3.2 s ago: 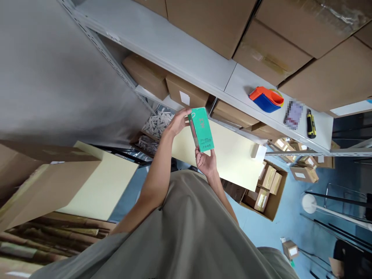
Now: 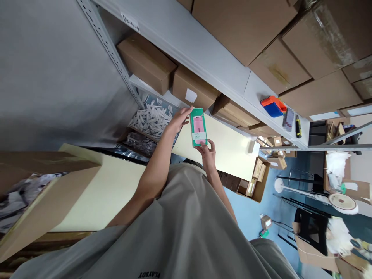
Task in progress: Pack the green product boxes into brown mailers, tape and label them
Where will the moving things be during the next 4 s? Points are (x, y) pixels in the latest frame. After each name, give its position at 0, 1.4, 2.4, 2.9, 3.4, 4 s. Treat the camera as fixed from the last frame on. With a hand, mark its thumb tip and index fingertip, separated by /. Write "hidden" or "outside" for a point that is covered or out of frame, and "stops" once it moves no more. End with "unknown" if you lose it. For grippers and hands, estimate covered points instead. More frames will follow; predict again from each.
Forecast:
green product box: (198, 127) (207, 126) (204, 133) (202, 136) (197, 124) (197, 126)
right hand: (201, 143)/(207, 140) (210, 139)/(211, 138) (216, 127)/(213, 124) (210, 125)/(207, 123) unknown

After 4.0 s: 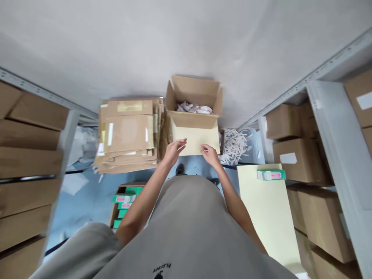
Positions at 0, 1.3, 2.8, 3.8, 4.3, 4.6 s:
brown cardboard mailer: (127, 133) (85, 118) (291, 228) (299, 232) (296, 233) (300, 233)
right hand: (199, 149)/(199, 147) (106, 137)/(117, 144) (289, 254)/(275, 242) (310, 256)/(293, 243) (295, 243)/(291, 239) (302, 249)/(297, 241)

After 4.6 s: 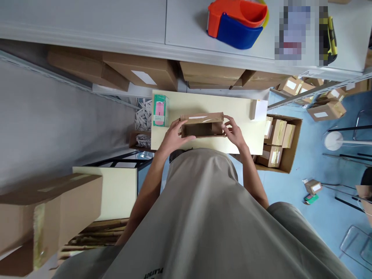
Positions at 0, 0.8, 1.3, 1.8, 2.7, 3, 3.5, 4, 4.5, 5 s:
brown cardboard mailer: (202, 126) (198, 128) (196, 128) (192, 127) stops
orange and blue tape dispenser: (238, 22) (238, 22) (238, 22) (233, 26) (195, 128) (195, 137) (195, 140) (195, 145) (199, 136) (203, 124)
right hand: (220, 125)/(221, 117) (216, 126)/(220, 118) (211, 125)/(211, 121) (227, 46)/(237, 19) (190, 136)/(193, 133) (192, 145)/(196, 139) (197, 150)/(202, 141) (198, 153)/(202, 143) (196, 142)/(206, 141) (198, 129)/(207, 129)

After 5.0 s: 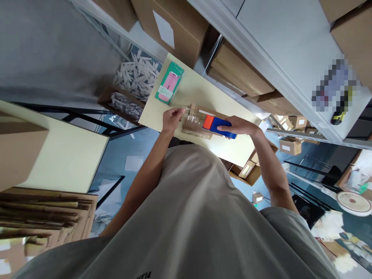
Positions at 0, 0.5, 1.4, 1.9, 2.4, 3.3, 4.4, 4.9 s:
brown cardboard mailer: (199, 122) (201, 121) (220, 128) (222, 131) (254, 161) (254, 161) (217, 123) (208, 126)
orange and blue tape dispenser: (220, 126) (216, 126) (250, 134) (237, 129) (239, 129) (308, 44) (308, 56) (308, 56)
left hand: (186, 108)/(183, 114) (193, 110)/(191, 99) (203, 117)/(202, 106) (203, 118)/(202, 106) (238, 135)/(238, 137) (279, 98)/(313, 69) (188, 119)/(188, 118) (180, 122)/(183, 115)
right hand: (214, 130)/(220, 132) (211, 129)/(212, 127) (241, 136)/(248, 139) (232, 130)/(234, 131) (237, 127)/(233, 136) (301, 63)/(304, 45) (225, 129)/(222, 125) (223, 132)/(219, 129)

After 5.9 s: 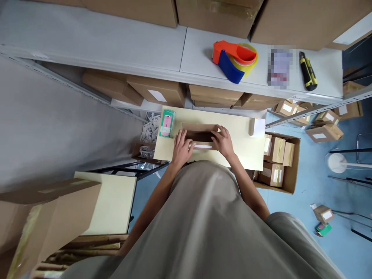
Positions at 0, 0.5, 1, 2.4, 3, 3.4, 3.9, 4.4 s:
brown cardboard mailer: (201, 137) (198, 141) (159, 160) (63, 241) (76, 230) (82, 229) (82, 228) (85, 225)
crumpled paper wad: hidden hidden hidden hidden outside (95, 214) (95, 220) (95, 220)
left hand: (194, 143)/(193, 141) (191, 153)/(184, 140) (159, 167)/(149, 157) (56, 211)/(57, 201) outside (79, 231)/(85, 222) (42, 220)/(41, 211) (81, 211)/(73, 197)
right hand: (214, 137)/(211, 131) (212, 139)/(222, 126) (185, 147)/(191, 147) (85, 207)/(94, 196) (96, 200)/(102, 191) (97, 202)/(100, 195) (98, 207)/(101, 201) (108, 205)/(111, 197)

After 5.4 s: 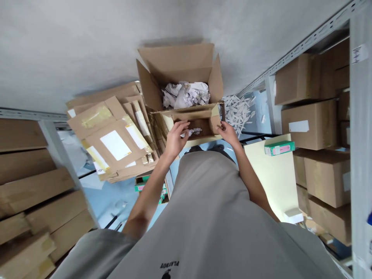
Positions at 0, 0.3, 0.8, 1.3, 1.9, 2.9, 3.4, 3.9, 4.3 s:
green product box: (280, 148) (280, 148) (280, 148) (280, 148) (284, 147) (283, 184) (282, 180) (281, 178) (249, 150)
brown cardboard mailer: (196, 126) (193, 126) (242, 143) (285, 184) hidden (284, 187) (284, 183) (283, 182) (251, 154)
crumpled paper wad: (197, 131) (197, 131) (235, 144) (276, 181) (271, 178) hidden hidden hidden hidden
crumpled paper wad: (187, 134) (188, 134) (227, 143) (273, 175) (268, 172) hidden hidden hidden hidden
left hand: (187, 132)/(190, 124) (182, 134)/(173, 121) (224, 136)/(225, 128) (276, 168)/(277, 164) (280, 158)/(278, 149) (276, 174)/(286, 175) (276, 171)/(286, 162) (276, 171)/(270, 169) (234, 149)/(230, 150)
right hand: (215, 127)/(217, 123) (214, 127)/(214, 129) (256, 155)/(252, 162) (294, 199)/(283, 200) unknown

